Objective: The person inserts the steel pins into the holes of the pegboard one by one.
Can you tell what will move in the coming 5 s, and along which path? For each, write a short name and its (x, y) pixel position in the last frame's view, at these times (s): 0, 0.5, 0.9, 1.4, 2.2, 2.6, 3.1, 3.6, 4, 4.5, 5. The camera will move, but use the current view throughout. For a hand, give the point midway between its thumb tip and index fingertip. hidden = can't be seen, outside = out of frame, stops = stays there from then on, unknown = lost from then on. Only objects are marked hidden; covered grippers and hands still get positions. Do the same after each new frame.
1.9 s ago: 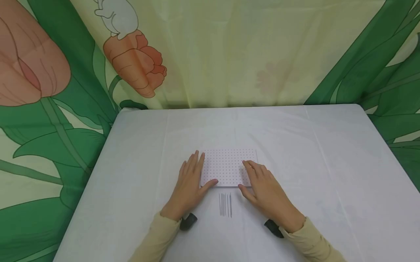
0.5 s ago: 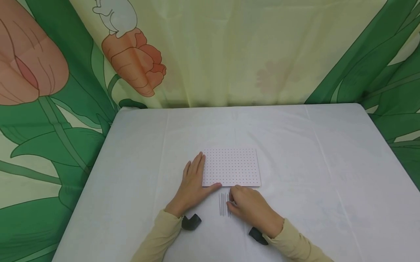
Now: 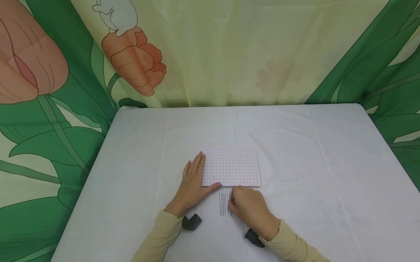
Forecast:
steel pin: (230, 204) (229, 201) (228, 200) (227, 199) (230, 191) (232, 179) (234, 163) stops
right hand: (237, 203) (236, 205) (236, 204) (235, 205) (236, 197) (236, 182) (238, 165) (237, 162) (236, 162) (235, 162) (240, 162)

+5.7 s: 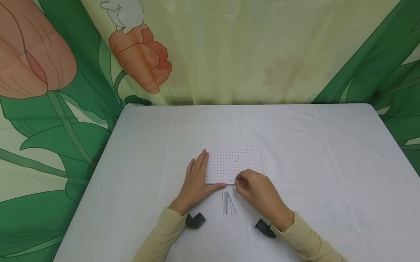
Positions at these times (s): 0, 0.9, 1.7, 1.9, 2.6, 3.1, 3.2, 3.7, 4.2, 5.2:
steel pin: (232, 204) (232, 204) (228, 198) (228, 198) (228, 197) (228, 192) (230, 188) (240, 172) (242, 161) (242, 159)
right hand: (241, 185) (236, 202) (236, 203) (236, 203) (233, 201) (234, 196) (235, 192) (244, 176) (246, 163) (245, 162)

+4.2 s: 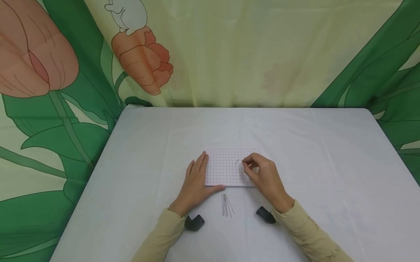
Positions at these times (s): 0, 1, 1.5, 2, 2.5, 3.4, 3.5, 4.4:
right hand: (246, 165) (245, 163) (241, 179) (233, 198) (233, 204) stops

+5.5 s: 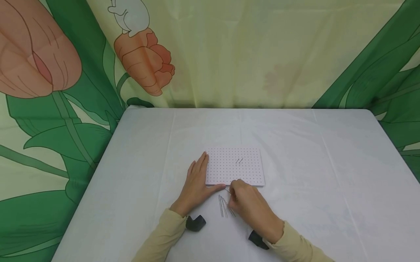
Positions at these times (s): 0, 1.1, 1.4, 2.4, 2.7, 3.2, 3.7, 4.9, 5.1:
steel pin: (230, 192) (244, 160) stops
right hand: (236, 197) (248, 163) (247, 163) (248, 163) (249, 166) (242, 179) (232, 196) (234, 207) (233, 204)

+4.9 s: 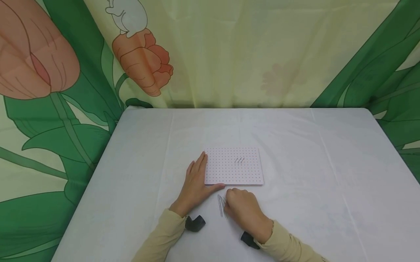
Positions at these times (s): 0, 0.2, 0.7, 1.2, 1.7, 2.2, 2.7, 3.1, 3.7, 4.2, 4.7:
steel pin: (226, 203) (225, 202) (225, 200) (226, 195) (229, 187) (235, 180) (243, 169) (248, 163) (247, 159) stops
right hand: (233, 206) (232, 204) (232, 203) (231, 202) (234, 191) (240, 183) (248, 173) (253, 165) (251, 162) stops

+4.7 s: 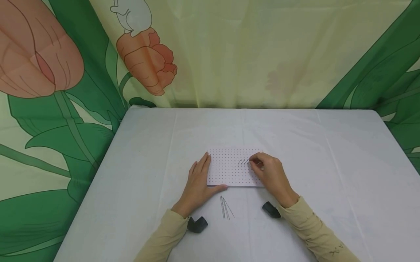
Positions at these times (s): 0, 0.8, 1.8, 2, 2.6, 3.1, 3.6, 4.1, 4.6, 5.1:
steel pin: (229, 209) (229, 209) (229, 209) (229, 209) (229, 209) (228, 204) (227, 202) (228, 199) (229, 195) (231, 186)
right hand: (253, 163) (253, 169) (231, 198) (230, 202) (230, 204) (234, 205) (234, 205) (235, 204) (234, 200) (237, 189)

